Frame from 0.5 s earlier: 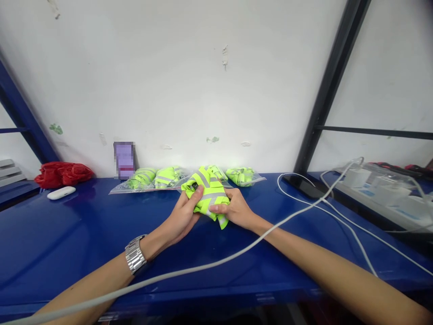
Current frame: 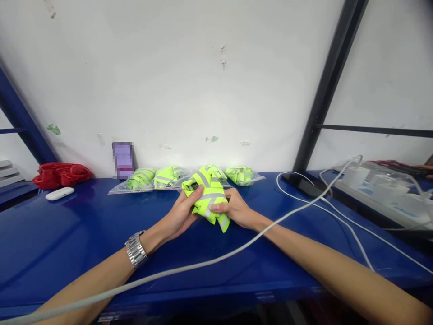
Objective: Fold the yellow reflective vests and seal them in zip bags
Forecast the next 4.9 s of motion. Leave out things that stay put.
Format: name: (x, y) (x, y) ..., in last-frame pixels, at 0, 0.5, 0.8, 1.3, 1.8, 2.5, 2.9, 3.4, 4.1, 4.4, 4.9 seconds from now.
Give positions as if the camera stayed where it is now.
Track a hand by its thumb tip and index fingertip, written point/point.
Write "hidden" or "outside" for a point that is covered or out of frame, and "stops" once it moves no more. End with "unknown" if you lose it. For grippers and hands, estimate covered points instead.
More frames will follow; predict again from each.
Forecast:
yellow reflective vest: (206, 193) (204, 192) (190, 175) (198, 180) (199, 180) (208, 182) (212, 185) (214, 186) (232, 177) (230, 180) (233, 175)
left hand: (204, 187)/(207, 181) (205, 185)/(203, 180) (196, 177)/(182, 172) (206, 182)/(198, 174) (204, 181)/(200, 173) (206, 184)/(209, 180) (206, 184)/(214, 182) (207, 185)/(217, 185) (185, 172)/(183, 177) (189, 183)/(182, 188) (208, 197)/(200, 204)
right hand: (209, 209)/(208, 208) (206, 205)/(206, 197) (209, 192)/(213, 193) (207, 194)/(205, 184) (207, 192)/(205, 183) (210, 193)/(209, 184) (210, 198)/(210, 186) (212, 197)/(213, 183) (230, 180)/(234, 177) (228, 182)/(229, 179) (237, 175)/(235, 169)

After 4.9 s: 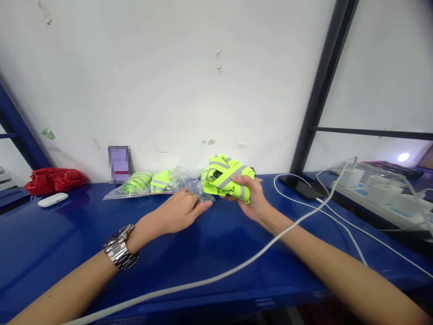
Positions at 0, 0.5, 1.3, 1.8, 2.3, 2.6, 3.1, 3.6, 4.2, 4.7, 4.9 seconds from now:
yellow reflective vest: (228, 179) (225, 181) (227, 180) (228, 180) (226, 181) (227, 180) (227, 180) (232, 179) (227, 184) (222, 198) (226, 197)
clear zip bag: (189, 185) (188, 199) (195, 213) (194, 215) (192, 215) (193, 214) (192, 215) (191, 218) (182, 200) (168, 199) (173, 202)
left hand: (203, 202)/(195, 208) (195, 211)/(184, 194) (201, 217)/(202, 199) (197, 215)/(203, 204) (198, 220)/(199, 199) (194, 213)/(200, 207) (194, 230)/(200, 202) (212, 234)/(218, 192) (206, 219)/(200, 172) (208, 225)/(209, 179) (205, 224)/(213, 182)
right hand: (232, 179)/(230, 173) (230, 181)/(229, 177) (229, 181)/(229, 178) (230, 181)/(230, 179) (229, 181)/(228, 176) (230, 181)/(229, 177) (230, 181)/(227, 175) (234, 176)/(233, 173) (231, 179)/(228, 177) (224, 193)/(218, 189) (226, 189)/(219, 188)

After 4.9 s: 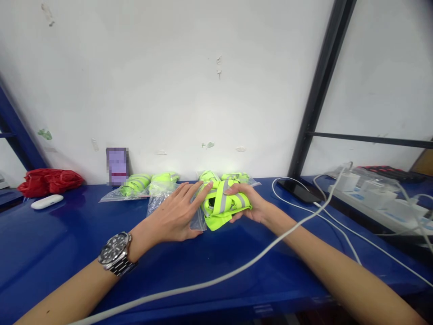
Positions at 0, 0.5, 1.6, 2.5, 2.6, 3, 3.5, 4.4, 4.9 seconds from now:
yellow reflective vest: (225, 202) (220, 208) (215, 213) (219, 221) (219, 223) (219, 210) (218, 201) (223, 197) (222, 198)
clear zip bag: (173, 208) (168, 211) (167, 206) (174, 216) (175, 213) (167, 196) (185, 183) (182, 208) (171, 201)
left hand: (204, 229)/(213, 186) (198, 229)/(208, 186) (194, 227)/(197, 195) (200, 240)/(206, 202) (202, 244)/(212, 204) (209, 245)/(212, 192) (201, 201)/(205, 189) (218, 210)/(219, 202) (210, 217)/(207, 196)
right hand: (226, 194)/(219, 192) (220, 195)/(214, 196) (217, 201)/(211, 202) (218, 205)/(214, 210) (217, 206)/(214, 210) (219, 197)/(212, 197) (223, 190)/(219, 188) (224, 188)/(225, 191) (227, 188)/(227, 189)

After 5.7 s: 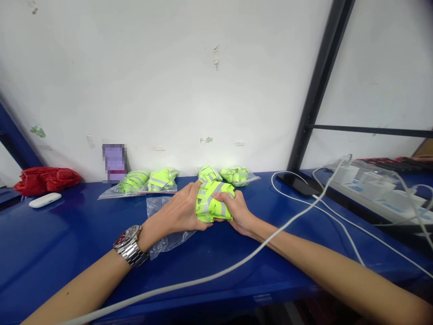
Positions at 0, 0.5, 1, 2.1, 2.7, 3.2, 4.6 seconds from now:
yellow reflective vest: (214, 201) (215, 196) (216, 205) (212, 206) (201, 207) (205, 213) (200, 206)
clear zip bag: (170, 225) (164, 203) (173, 201) (173, 202) (180, 205) (190, 210) (201, 207)
left hand: (207, 222)/(207, 183) (203, 209)/(204, 168) (208, 210)/(209, 184) (207, 219)/(208, 186) (213, 221)/(221, 193) (213, 222)/(219, 186) (209, 219)/(211, 189)
right hand: (213, 195)/(212, 195) (211, 198)/(212, 191) (210, 215)/(206, 201) (210, 209)/(205, 201) (200, 220)/(208, 216) (202, 218)/(205, 213) (204, 211)/(211, 205)

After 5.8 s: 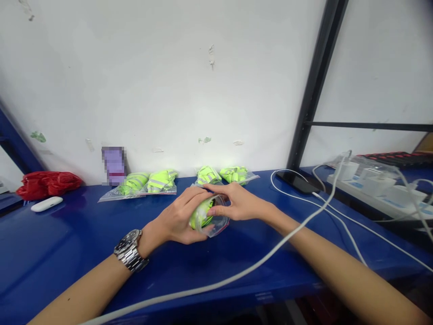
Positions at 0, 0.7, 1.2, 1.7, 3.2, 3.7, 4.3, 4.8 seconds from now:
yellow reflective vest: (202, 215) (204, 218) (210, 213) (203, 197) stops
clear zip bag: (206, 216) (206, 218) (212, 212) (203, 197) (200, 191) stops
left hand: (210, 226)/(218, 198) (212, 230)/(221, 197) (211, 223)/(221, 190) (187, 187)/(184, 183) (179, 167)/(178, 169) (181, 168)/(178, 157) (181, 171)/(169, 156) (185, 172)/(183, 168)
right hand: (209, 215)/(200, 197) (215, 209)/(215, 199) (213, 201)/(214, 190) (224, 181)/(219, 189) (220, 168)/(223, 168) (223, 167)/(217, 159) (224, 170)/(224, 172) (219, 172)/(222, 174)

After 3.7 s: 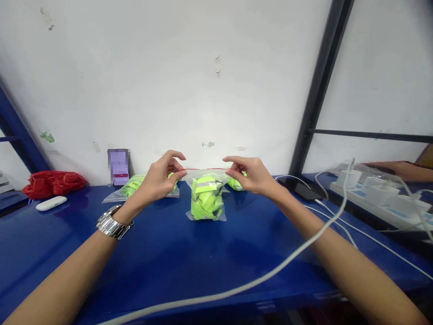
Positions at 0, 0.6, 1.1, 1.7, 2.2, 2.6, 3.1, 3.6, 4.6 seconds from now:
clear zip bag: (206, 195) (206, 197) (205, 197) (206, 198) (207, 198) (206, 199) (206, 199) (206, 200) (208, 204)
left hand: (188, 172)/(185, 161) (187, 175)/(176, 160) (192, 177)/(190, 172) (190, 176)/(189, 177) (189, 176)/(188, 178) (189, 176)/(188, 179) (189, 177)/(188, 178) (192, 180)/(189, 180) (200, 186)/(199, 187)
right hand: (228, 173)/(223, 164) (229, 175)/(229, 177) (225, 178)/(227, 179) (224, 177)/(226, 179) (225, 176)/(225, 179) (224, 178)/(226, 178) (225, 177)/(226, 179) (224, 179)/(225, 181) (219, 185)/(221, 186)

